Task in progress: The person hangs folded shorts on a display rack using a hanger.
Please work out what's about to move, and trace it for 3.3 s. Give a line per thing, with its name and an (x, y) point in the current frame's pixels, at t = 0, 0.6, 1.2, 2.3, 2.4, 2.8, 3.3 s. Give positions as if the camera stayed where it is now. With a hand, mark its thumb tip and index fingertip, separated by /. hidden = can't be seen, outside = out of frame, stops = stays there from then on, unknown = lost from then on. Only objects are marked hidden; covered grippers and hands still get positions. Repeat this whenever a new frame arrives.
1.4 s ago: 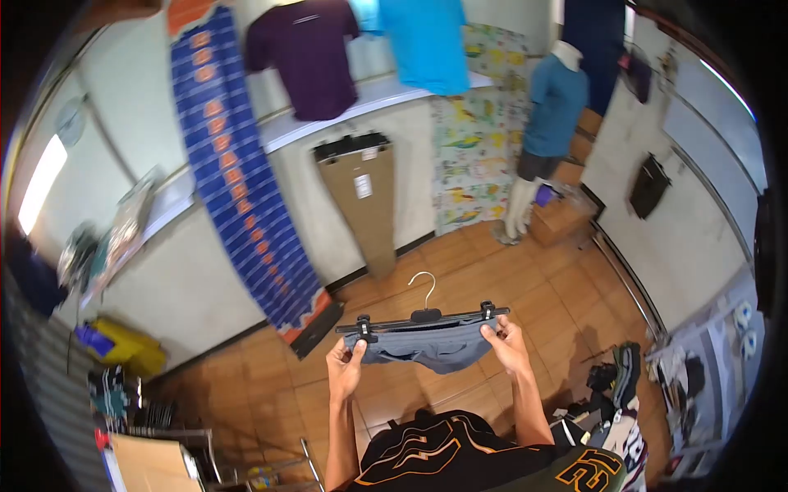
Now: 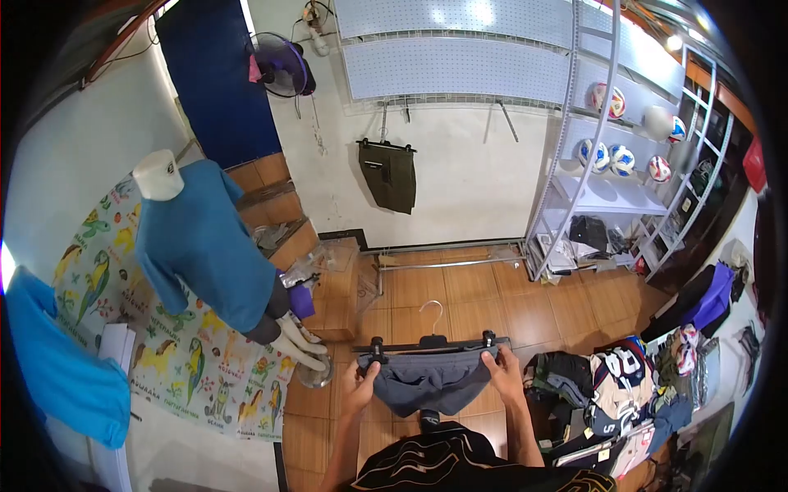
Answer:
gray shorts on a black clip hanger: (428, 373) (399, 277) (388, 220) (388, 186) stops
left hand: (377, 364)/(376, 359) (351, 249)/(351, 250) (350, 187)/(350, 191) (362, 159)/(360, 162) (362, 159)/(360, 162) (361, 161)/(359, 163) (333, 262)/(333, 269)
right hand: (484, 354)/(486, 351) (431, 244)/(434, 235) (412, 195)/(415, 189) (408, 159)/(411, 157) (408, 158)/(410, 157) (407, 162)/(410, 162) (437, 265)/(436, 269)

